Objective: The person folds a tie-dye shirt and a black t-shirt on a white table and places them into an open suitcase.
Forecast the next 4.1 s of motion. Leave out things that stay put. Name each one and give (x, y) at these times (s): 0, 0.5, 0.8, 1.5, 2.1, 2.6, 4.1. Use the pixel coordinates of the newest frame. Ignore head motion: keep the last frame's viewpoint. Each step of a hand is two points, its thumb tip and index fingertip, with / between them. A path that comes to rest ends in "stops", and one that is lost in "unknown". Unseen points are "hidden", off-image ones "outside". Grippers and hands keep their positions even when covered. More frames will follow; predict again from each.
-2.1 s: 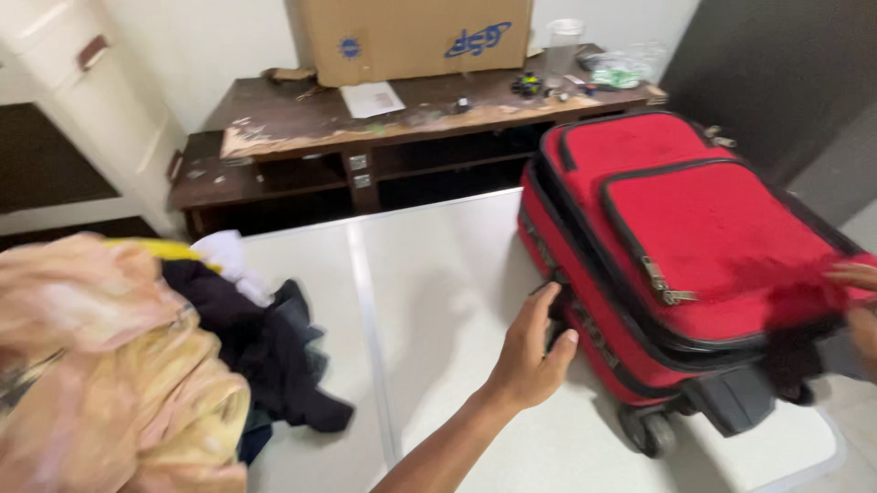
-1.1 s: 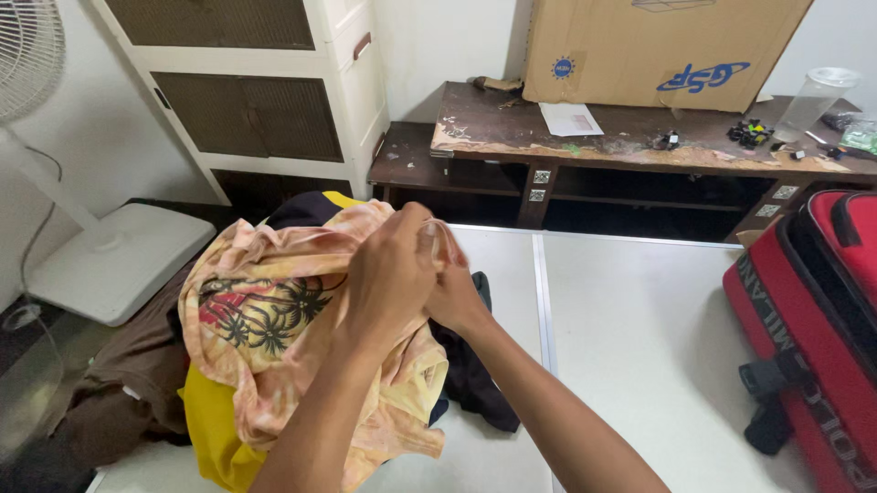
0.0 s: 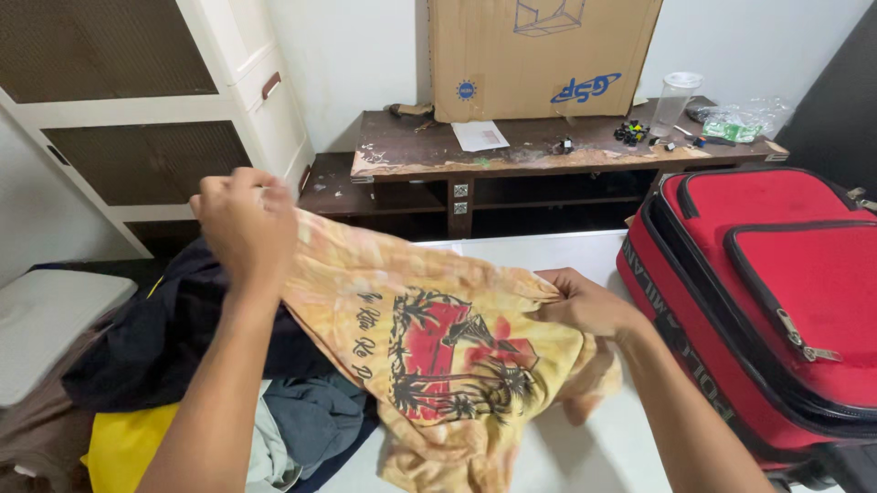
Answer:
orange and yellow tie-dye shirt: (445, 349) (452, 369) (456, 339) (449, 327) (458, 347) (492, 373) (520, 145)
left hand: (287, 186)/(265, 182) (445, 299)/(452, 286) (409, 274)/(402, 262) (410, 220)/(435, 211) (293, 229)/(277, 177) (413, 271)/(425, 267) outside
right hand: (539, 323)/(511, 305) (525, 333)/(518, 330) (549, 281)/(535, 258) (482, 354)/(457, 321) (555, 282)/(559, 276) (546, 299)/(545, 288) (837, 12)/(864, 8)

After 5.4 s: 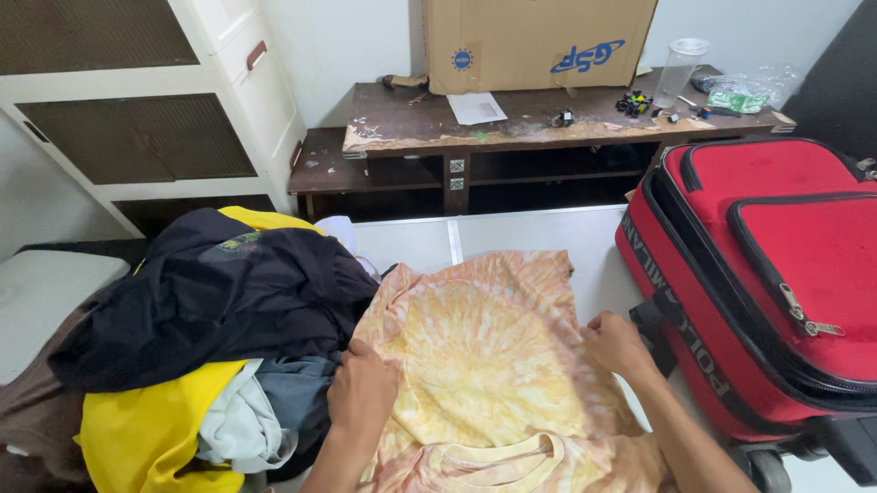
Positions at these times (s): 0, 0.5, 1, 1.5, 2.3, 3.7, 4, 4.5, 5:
orange and yellow tie-dye shirt: (486, 377) (480, 386) (482, 313) (515, 117) (444, 336) (444, 336) (444, 336) (444, 336) (469, 346)
pile of black, yellow and gray clothes: (219, 342) (219, 342) (219, 342) (219, 342) (219, 342) (192, 324) (205, 320) (217, 330) (208, 326)
left hand: (395, 363)/(359, 355) (334, 338)/(331, 351) (281, 203)/(292, 215) (181, 13)/(220, 19) (137, 404)/(131, 399) (107, 334)/(117, 341) (114, 336)/(125, 341) (102, 341)/(94, 358) (395, 345)/(381, 299)
right hand: (582, 328)/(591, 330) (619, 302)/(606, 307) (715, 164)/(713, 168) outside (495, 379)/(498, 343) (252, 288)/(295, 269) (253, 287)/(286, 270) (328, 339)/(332, 313) (514, 346)/(520, 308)

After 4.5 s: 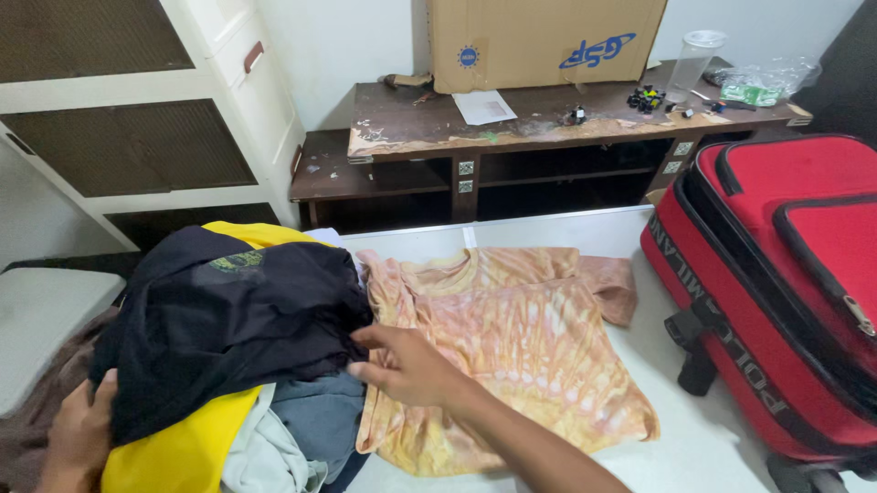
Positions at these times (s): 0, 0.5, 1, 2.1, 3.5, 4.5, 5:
orange and yellow tie-dye shirt: (500, 349) (513, 371) (524, 370) (528, 368) (546, 374) stops
left hand: (113, 374)/(104, 391) (435, 373)/(418, 324) (471, 407)/(433, 351) (367, 260)/(349, 224) (396, 430)/(384, 415) (377, 470)/(399, 440) (390, 466)/(400, 437)
right hand: (361, 368)/(361, 338) (552, 364)/(555, 322) (592, 372)/(615, 326) (412, 369)/(421, 323) (429, 354)/(420, 358) (461, 339)/(451, 311) (500, 295)/(497, 307)

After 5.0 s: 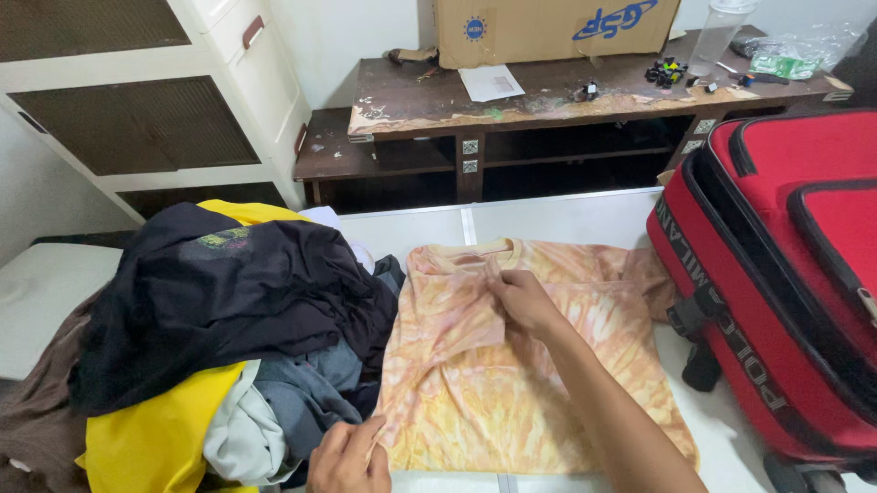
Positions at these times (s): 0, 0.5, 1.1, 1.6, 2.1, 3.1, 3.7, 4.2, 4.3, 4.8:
orange and yellow tie-dye shirt: (528, 359) (540, 359) (537, 359) (538, 363) (538, 365) (531, 372) (494, 360) (486, 364) stops
left hand: (370, 447)/(380, 420) (489, 464)/(501, 443) outside/(550, 464) (524, 484)/(529, 434) (533, 491)/(546, 445) (664, 475)/(657, 467) (482, 450)/(480, 435) (468, 478)/(449, 464) (469, 472)/(456, 461) (482, 482)/(471, 483)
right hand: (490, 281)/(488, 293) (558, 273)/(552, 278) (578, 272)/(588, 275) (581, 277)/(598, 280) (585, 313)/(600, 265) (623, 276)/(633, 271) (538, 226)/(544, 220) (469, 252)/(463, 236) (464, 259)/(466, 242) (467, 239)/(474, 235)

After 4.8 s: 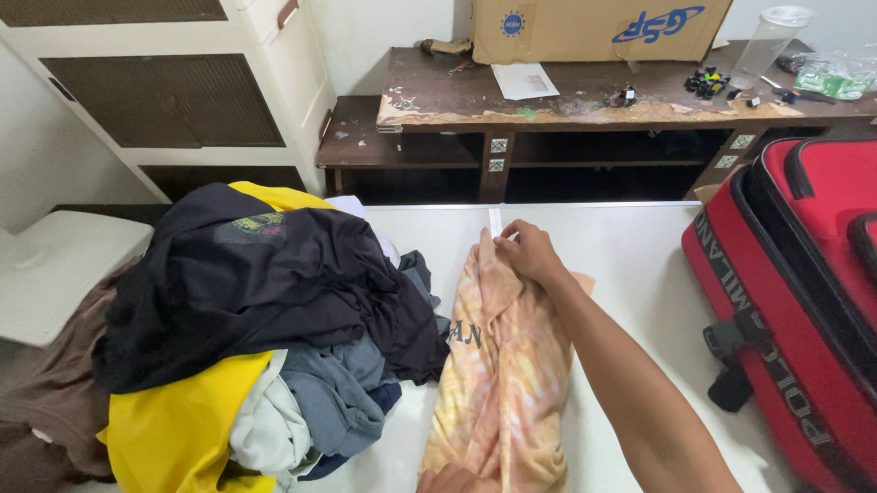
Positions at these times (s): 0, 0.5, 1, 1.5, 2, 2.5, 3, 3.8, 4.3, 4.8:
orange and yellow tie-dye shirt: (507, 370) (507, 373) (509, 378) (513, 375) (506, 362) (510, 359) (509, 362) (522, 365) (529, 373) (526, 373)
left hand: (495, 490)/(484, 490) outside/(486, 492) (488, 489)/(482, 481) (474, 466)/(466, 436) (483, 269)/(470, 264) (474, 277)/(460, 266) (491, 283)/(493, 262) (532, 403)/(541, 403) (535, 358)/(569, 382) (551, 380)/(555, 371)
right hand: (499, 239)/(506, 235) (514, 289)/(487, 277) (449, 266)/(457, 264) (531, 288)/(522, 271) (579, 275)/(582, 279) (595, 269)/(597, 268) (592, 267)/(602, 258) outside/(548, 394) (540, 482)/(535, 428) outside/(527, 428)

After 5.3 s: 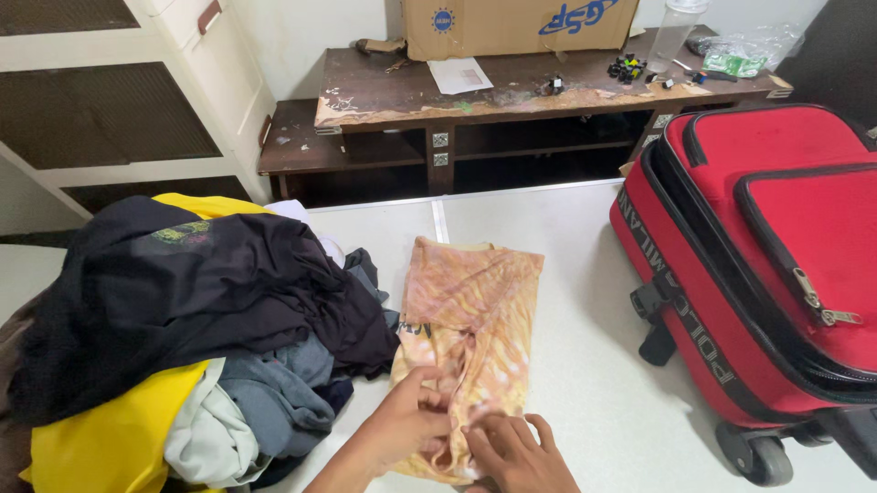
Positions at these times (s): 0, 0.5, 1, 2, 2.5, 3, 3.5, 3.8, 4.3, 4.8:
orange and yellow tie-dye shirt: (466, 356) (464, 349) (461, 345) (465, 343) (468, 332) (465, 333) (470, 318) (477, 320) (470, 376) (471, 392)
left hand: (450, 417)/(445, 375) (488, 452)/(485, 419) (479, 424)/(487, 416) (434, 304)/(410, 282) (431, 277)/(401, 257) (435, 260)/(432, 262) (427, 229)/(435, 218) (424, 240)/(433, 229) (388, 416)/(397, 398) (417, 341)/(391, 317)
right hand: (466, 492)/(471, 432) (484, 376)/(464, 343) (489, 273)/(488, 245) (523, 258)/(550, 247) (528, 250)/(546, 235) (512, 267)/(529, 252) (536, 244)/(544, 218) (545, 267)/(546, 247) (523, 441)/(519, 420) (538, 361)/(535, 354)

